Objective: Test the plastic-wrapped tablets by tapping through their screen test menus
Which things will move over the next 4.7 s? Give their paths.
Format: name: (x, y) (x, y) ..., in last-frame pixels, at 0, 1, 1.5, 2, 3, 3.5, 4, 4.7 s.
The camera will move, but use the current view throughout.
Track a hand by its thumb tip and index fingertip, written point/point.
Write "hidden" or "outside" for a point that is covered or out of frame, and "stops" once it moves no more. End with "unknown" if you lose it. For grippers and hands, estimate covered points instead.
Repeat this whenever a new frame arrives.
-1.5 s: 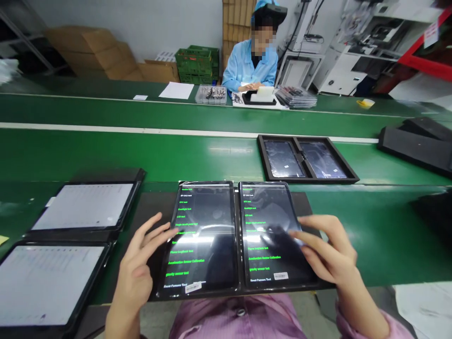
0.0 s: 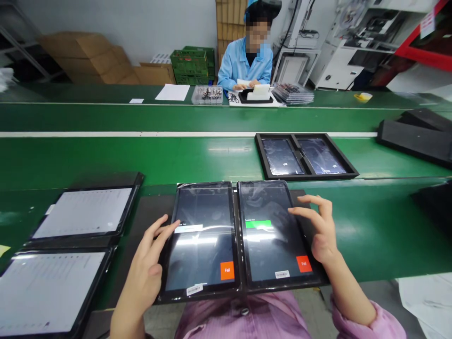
plastic-wrapped black tablet: (275, 234) (275, 234) (275, 234) (275, 234) (272, 231) (279, 225) (276, 226) (273, 232)
left hand: (156, 272)/(179, 224) (230, 203)/(235, 171) (228, 209)/(233, 184) (215, 188)/(217, 189) (222, 179)/(211, 183) unknown
right hand: (318, 241)/(286, 213) (287, 180)/(265, 181) (286, 180)/(266, 185) (288, 174)/(272, 187) (271, 175)/(271, 182) (282, 180)/(276, 174) (272, 177)/(274, 179) (272, 177)/(269, 178)

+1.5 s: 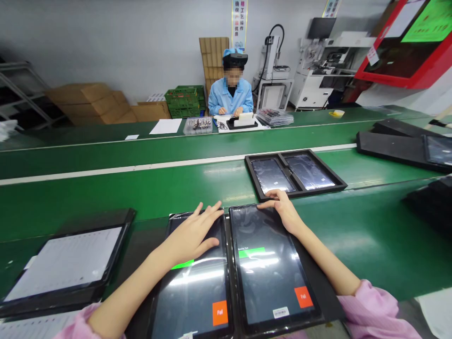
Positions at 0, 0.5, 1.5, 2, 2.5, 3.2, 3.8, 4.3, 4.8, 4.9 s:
plastic-wrapped black tablet: (194, 281) (194, 281) (189, 278) (192, 274) (196, 272) (193, 283) stops
left hand: (221, 241)/(225, 213) (207, 221)/(211, 219) (213, 210)/(204, 214) unknown
right hand: (276, 204)/(259, 210) (278, 197)/(265, 210) (263, 199)/(264, 205) (272, 205)/(266, 198) (263, 202)/(265, 203) (264, 201)/(262, 201) (288, 226)/(288, 225) (287, 234)/(288, 226) stops

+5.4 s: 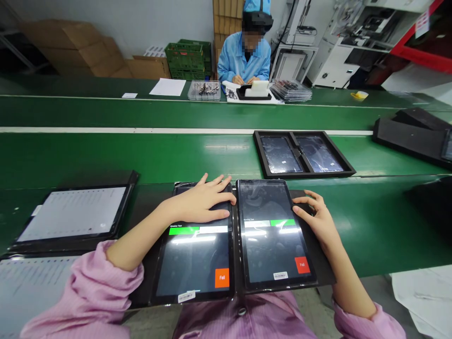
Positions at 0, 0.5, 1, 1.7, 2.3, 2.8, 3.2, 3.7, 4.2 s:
left hand: (229, 213)/(231, 207) (229, 212)/(235, 196) (232, 207)/(234, 205) (230, 201)/(233, 200) (191, 175)/(189, 186) (182, 185)/(188, 183) (182, 191)/(185, 185) (164, 223)/(163, 198) unknown
right hand: (292, 206)/(293, 204) (293, 205)/(295, 204) (294, 206)/(294, 205) (294, 205)/(293, 200) (294, 205)/(296, 200) (294, 206)/(297, 200) (295, 205)/(297, 200) (294, 205)/(298, 199) (280, 286)/(268, 266)

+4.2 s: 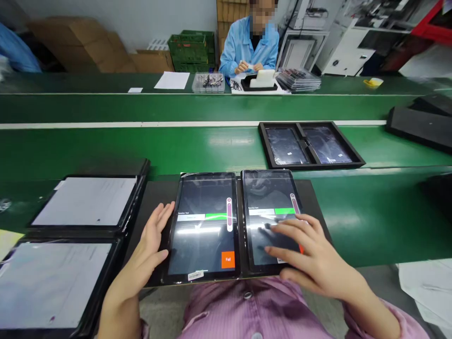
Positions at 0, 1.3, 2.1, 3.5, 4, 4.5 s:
plastic-wrapped black tablet: (204, 226) (204, 226) (204, 226) (204, 206) (268, 180) (375, 192)
plastic-wrapped black tablet: (275, 220) (275, 220) (275, 220) (267, 216) (315, 197) (426, 185)
black foam tray: (240, 226) (240, 226) (240, 226) (230, 211) (283, 187) (369, 191)
right hand: (282, 267)/(271, 250) (298, 193)/(296, 186) (295, 191)/(294, 184) (318, 225)/(307, 221) (370, 212)/(362, 213) (440, 228)/(442, 224)

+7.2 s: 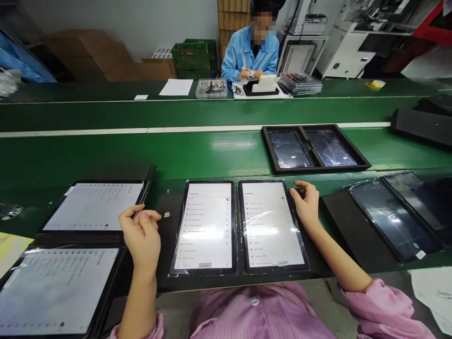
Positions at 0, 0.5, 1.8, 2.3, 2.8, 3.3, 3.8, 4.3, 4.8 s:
left hand: (150, 211)/(146, 211) (176, 217)/(172, 195) (186, 225)/(176, 196) (176, 217)/(185, 204) (178, 236)/(194, 218) (198, 198)/(201, 177) (233, 207)/(238, 182) (223, 197)/(226, 184) (226, 178)/(220, 179)
right hand: (293, 190)/(294, 186) (294, 191)/(296, 187) (278, 228)/(263, 233) (290, 216)/(269, 215) (304, 225)/(272, 209) (298, 182)/(277, 184) (288, 182)/(268, 184) (293, 178)/(270, 180) (287, 171)/(275, 171)

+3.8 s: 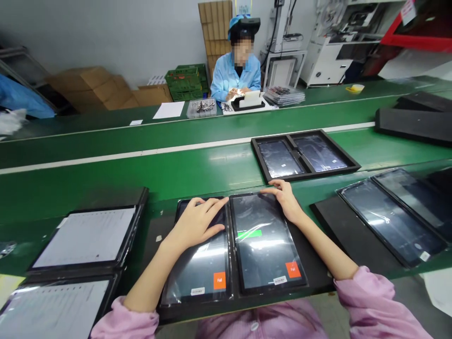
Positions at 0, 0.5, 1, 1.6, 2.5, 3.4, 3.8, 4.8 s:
left hand: (225, 225)/(228, 199) (214, 215)/(218, 201) (217, 195)/(213, 196) (220, 199)/(214, 198) (209, 189)/(213, 194) (227, 211)/(221, 201) (227, 210)/(221, 202) (214, 241)/(225, 191)
right hand: (277, 194)/(260, 197) (281, 190)/(262, 192) (276, 183)/(267, 183) (261, 193)/(261, 191) (281, 190)/(281, 187) (283, 214)/(287, 217) (285, 213)/(286, 213) (283, 228)/(274, 235)

